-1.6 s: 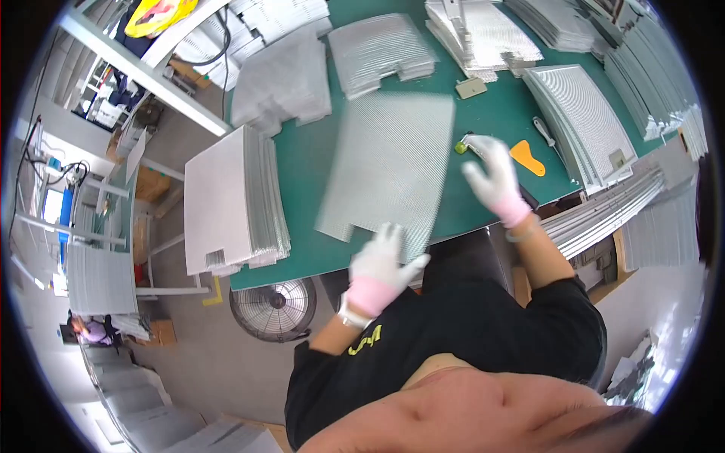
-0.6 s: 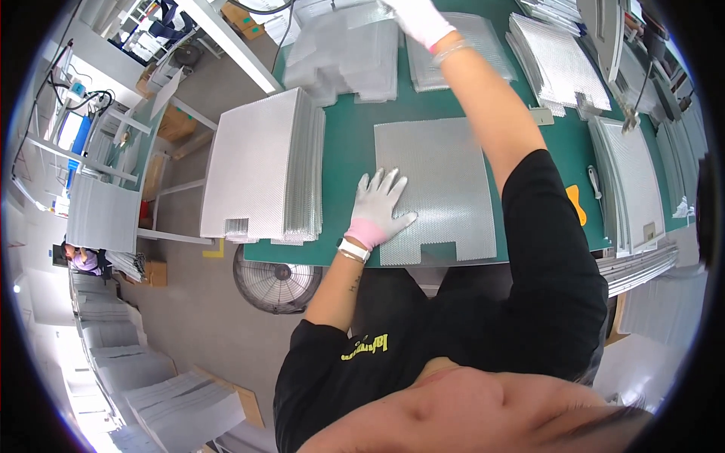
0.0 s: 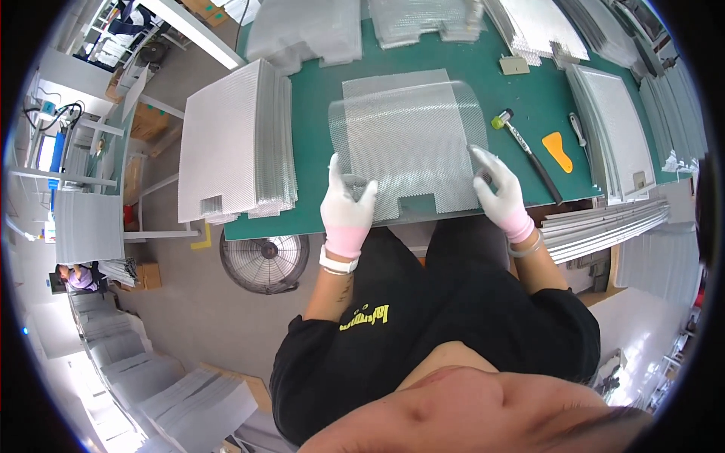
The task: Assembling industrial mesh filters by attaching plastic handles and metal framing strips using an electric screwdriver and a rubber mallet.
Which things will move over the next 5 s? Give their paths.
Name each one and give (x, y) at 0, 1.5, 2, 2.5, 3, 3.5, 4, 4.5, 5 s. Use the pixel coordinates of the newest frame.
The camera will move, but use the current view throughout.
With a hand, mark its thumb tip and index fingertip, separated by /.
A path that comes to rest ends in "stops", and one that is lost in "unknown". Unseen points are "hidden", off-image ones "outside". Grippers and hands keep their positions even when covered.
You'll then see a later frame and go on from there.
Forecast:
wavy notched mesh sheet: (425, 16) (425, 16) (425, 16) outside (422, 39) (402, 127) (401, 141) stops
left hand: (374, 187)/(333, 158) (374, 183)/(339, 152) (375, 183)/(357, 153) (375, 184)/(356, 152) (367, 164)/(354, 151) (380, 184)/(330, 156) (378, 184)/(338, 155) (379, 183)/(338, 154) (384, 187)/(372, 159)
right hand: (481, 179)/(474, 150) (461, 187)/(464, 161) (466, 15)/(476, 3) outside (517, 69)/(513, 41) (469, 174)/(469, 147) (459, 174)/(461, 150) (458, 175)/(460, 153) (375, 11)/outside

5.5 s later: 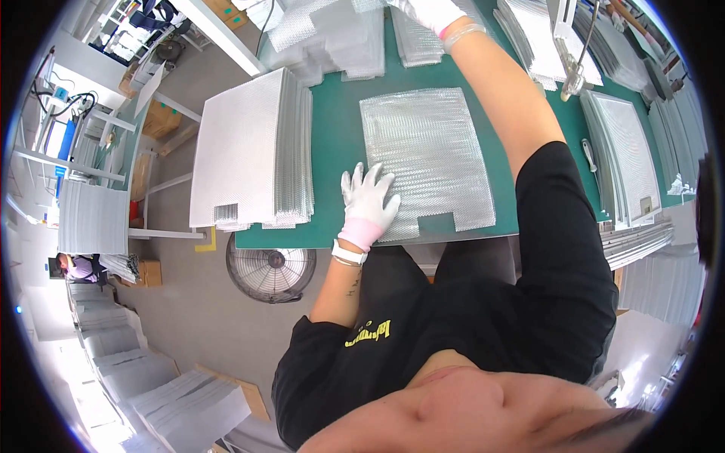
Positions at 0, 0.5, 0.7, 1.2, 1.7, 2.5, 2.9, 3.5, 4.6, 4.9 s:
fine notched mesh sheet: (328, 17) (346, 12) (357, 8) (419, 121) (424, 157) (419, 162) (426, 159) (426, 159) (426, 159) hidden
shiny coarse notched mesh sheet: (546, 43) (546, 43) (546, 43) (546, 43) (546, 43) (546, 43) (546, 43) (561, 43) (462, 200) (441, 160)
left hand: (397, 199)/(391, 177) (393, 197)/(386, 174) (396, 197)/(389, 172) (353, 226)/(354, 188) (396, 205)/(359, 174) (395, 207)/(361, 177) (392, 204)/(367, 168) (388, 199)/(357, 165) (394, 228)/(360, 191) (402, 199)/(370, 165)
right hand: outside outside outside (505, 201)/(502, 176) (487, 200)/(484, 178) (478, 199)/(476, 180) (490, 189)/(484, 167) (547, 39)/(574, 39) (494, 218)/(511, 172) (480, 182)/(495, 144)

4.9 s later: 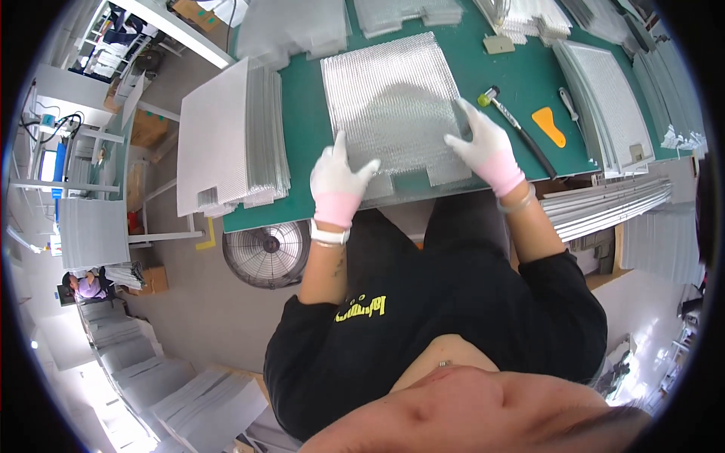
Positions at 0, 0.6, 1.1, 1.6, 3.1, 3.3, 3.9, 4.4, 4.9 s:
shiny coarse notched mesh sheet: (393, 113) (390, 120) (394, 119) (401, 135) (404, 146) (404, 146) (404, 146) (418, 161) (419, 166)
gray plastic handle: (497, 44) (497, 44) (497, 44) (493, 49) (428, 218) (424, 217) (426, 216) (470, 223) (469, 218)
left hand: (374, 165)/(340, 135) (377, 165)/(345, 138) (376, 164)/(345, 136) (380, 178)/(366, 143) (409, 216)/(419, 213) (421, 214)/(430, 216) (421, 236)/(429, 234) (463, 198)/(467, 163) (461, 198)/(465, 168)
right hand: (451, 138)/(462, 100) (443, 143)/(451, 114) (443, 141)/(451, 114) (500, 48)/(483, 32) (434, 216)/(433, 210) (437, 211)/(434, 207) (440, 212)/(434, 212) (480, 208)/(467, 199) (475, 201)/(465, 202)

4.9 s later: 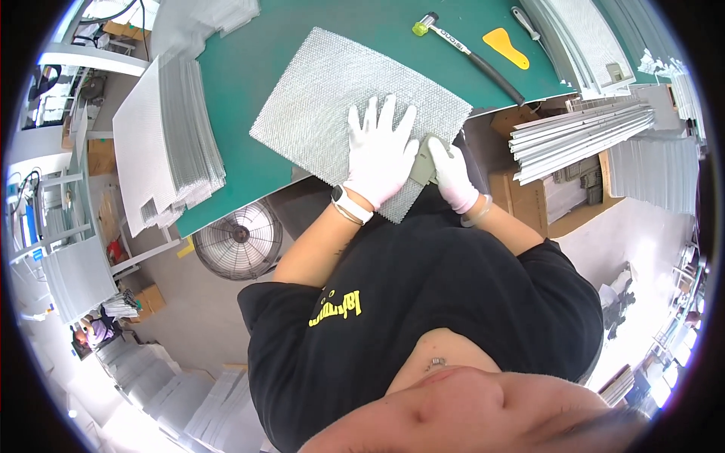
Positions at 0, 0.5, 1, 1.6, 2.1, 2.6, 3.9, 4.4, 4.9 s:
shiny coarse notched mesh sheet: (357, 116) (359, 115) (358, 107) (329, 51) (329, 51) (329, 51) (321, 60) stops
gray plastic handle: (425, 163) (424, 165) (412, 161) (345, 101) (345, 101) (345, 101) (333, 105) (332, 99) (331, 97)
metal framing strip: hidden hidden hidden hidden (506, 160) (400, 207) (445, 178) (450, 192) (450, 193)
left hand: (414, 141)/(411, 106) (414, 148)/(411, 112) (404, 136)/(405, 103) (419, 210)/(428, 201) (437, 186)/(442, 174) (174, 237)/(206, 226) (379, 78)/(391, 72) (387, 72)/(393, 64) (394, 70)/(392, 62)
right hand: (433, 142)/(422, 144) (429, 143)/(421, 147) (412, 140)/(400, 144) (485, 172)/(479, 169) (438, 191)/(440, 183) (572, 142)/(564, 147) (429, 134)/(424, 97) stops

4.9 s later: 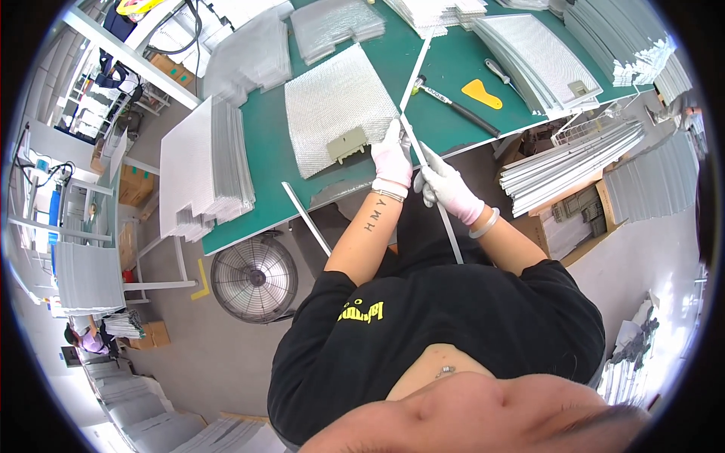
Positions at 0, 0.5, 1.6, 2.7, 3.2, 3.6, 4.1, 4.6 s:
shiny coarse notched mesh sheet: (341, 109) (340, 109) (334, 118) (297, 115) (166, 44) outside outside (293, 44)
gray plastic handle: (347, 143) (347, 144) (354, 150) (346, 186) (277, 124) (317, 64) (314, 75) (339, 121)
metal framing strip: (446, 222) (448, 223) (451, 195) (451, 205) (351, 206) (352, 161) (349, 159) (357, 160)
left hand: (395, 122)/(394, 117) (398, 124)/(397, 120) (292, 177)/(291, 168) (279, 238)/(267, 214) (196, 205)/(179, 179) (234, 115)/(225, 104) (237, 117)/(226, 103) (293, 147)/(280, 131)
right hand: (424, 167)/(419, 144) (422, 168)/(418, 144) (395, 120)/(394, 121) (420, 137)/(405, 111) (361, 49)/(350, 31) (390, 32)/(392, 27) (391, 40)/(384, 21) (391, 97)/(387, 85)

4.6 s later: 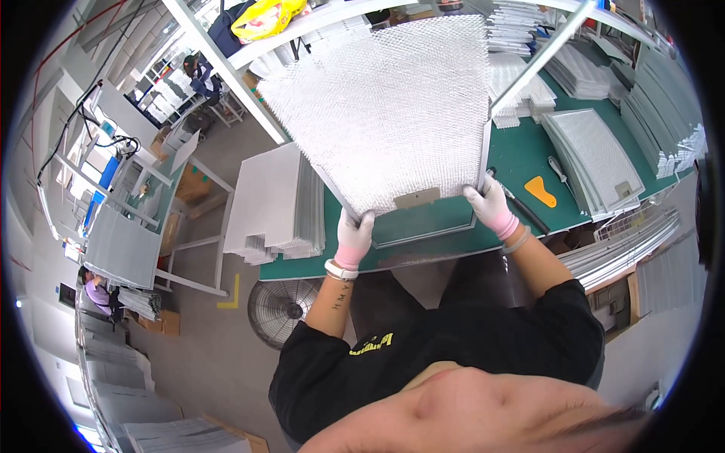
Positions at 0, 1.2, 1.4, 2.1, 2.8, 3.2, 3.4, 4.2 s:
shiny coarse notched mesh sheet: (391, 119) (413, 178) (412, 180) (407, 179) (412, 182) (418, 186) (416, 186) (414, 202)
gray plastic handle: (417, 198) (421, 231) (422, 235) (416, 229) (415, 223) (421, 225) (421, 225) hidden
metal framing strip: (425, 236) (423, 236) (425, 240) (418, 235) (417, 227) (423, 228) (422, 229) (531, 150)
left hand: (371, 210)/(361, 192) (363, 221)/(356, 210) (368, 220)/(362, 210) (331, 175)/(323, 166) (340, 195)/(331, 183) (343, 204)/(334, 189) (336, 194)/(323, 186) (335, 212)/(338, 214)
right hand: (464, 186)/(463, 173) (474, 185)/(472, 168) (469, 187)/(467, 172) (486, 138)/(486, 130) (490, 146)/(487, 137) (489, 150)/(493, 152) (487, 153)/(492, 155) (491, 174)/(490, 171)

